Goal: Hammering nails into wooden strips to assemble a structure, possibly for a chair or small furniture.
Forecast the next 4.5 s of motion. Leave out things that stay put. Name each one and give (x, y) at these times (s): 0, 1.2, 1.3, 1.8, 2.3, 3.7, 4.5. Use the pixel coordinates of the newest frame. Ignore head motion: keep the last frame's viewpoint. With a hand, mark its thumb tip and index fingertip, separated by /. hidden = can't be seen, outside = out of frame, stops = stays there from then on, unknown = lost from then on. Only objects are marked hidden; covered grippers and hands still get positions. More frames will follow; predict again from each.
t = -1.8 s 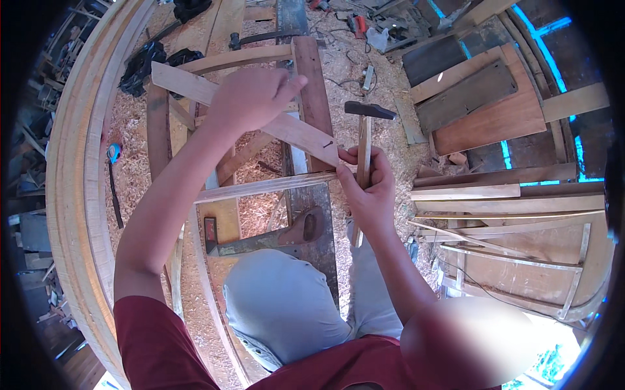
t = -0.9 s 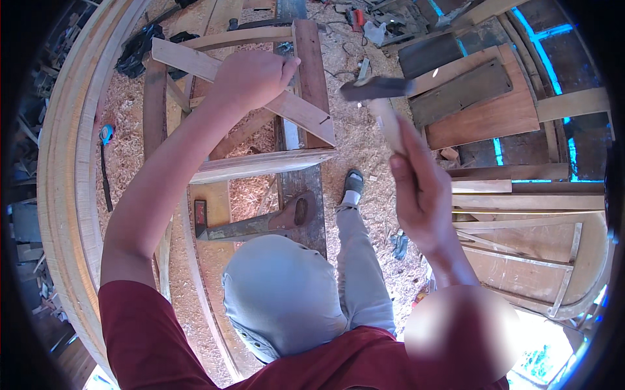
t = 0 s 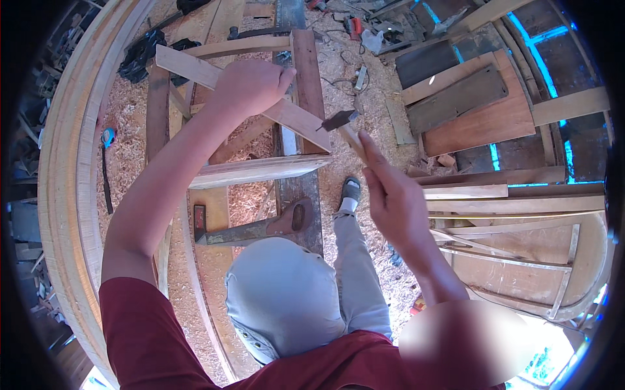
hammer with wooden handle: (356, 145) (421, 125) (428, 143) (360, 137) (440, 114) (392, 109) (470, 84)
right hand: (380, 172)/(376, 133) (403, 164)/(410, 112) (410, 176)/(421, 135) (377, 175)/(369, 137) (422, 142)/(437, 91) (396, 142)/(386, 93) (440, 128)/(454, 77)

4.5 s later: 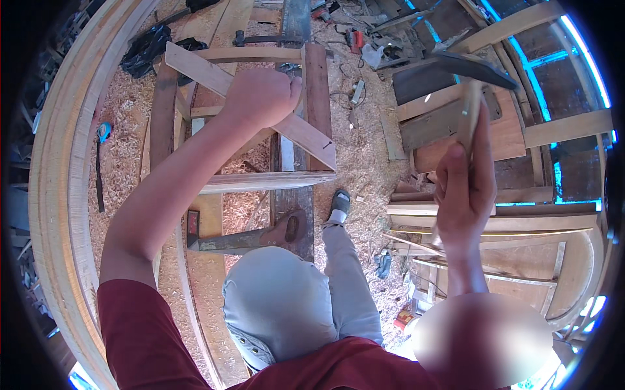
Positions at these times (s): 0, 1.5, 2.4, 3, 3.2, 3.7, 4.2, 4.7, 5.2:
hammer with wooden handle: (469, 119) (482, 115) (361, 164) (480, 140) (400, 149) (486, 102) (363, 163) (427, 133) (495, 144)
right hand: (438, 157)/(455, 111) (431, 146)/(442, 107) (396, 179)/(398, 140) (429, 172)/(440, 132) (414, 181)/(414, 145) (411, 159)/(412, 122) (400, 178)/(399, 143) (415, 163)/(419, 121) (429, 171)/(441, 137)

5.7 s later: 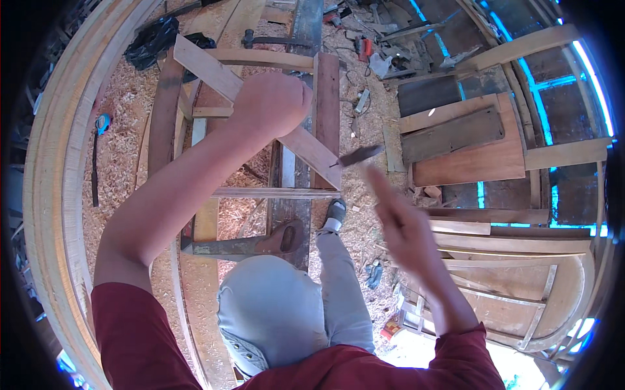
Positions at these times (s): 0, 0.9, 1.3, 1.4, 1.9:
hammer with wooden handle: (376, 183) (397, 187) (370, 196) (405, 191) (335, 208)
right hand: (396, 203)/(401, 160) (392, 204)/(389, 177) (381, 204)/(377, 181) (401, 200)/(398, 178) (363, 222)/(363, 189)

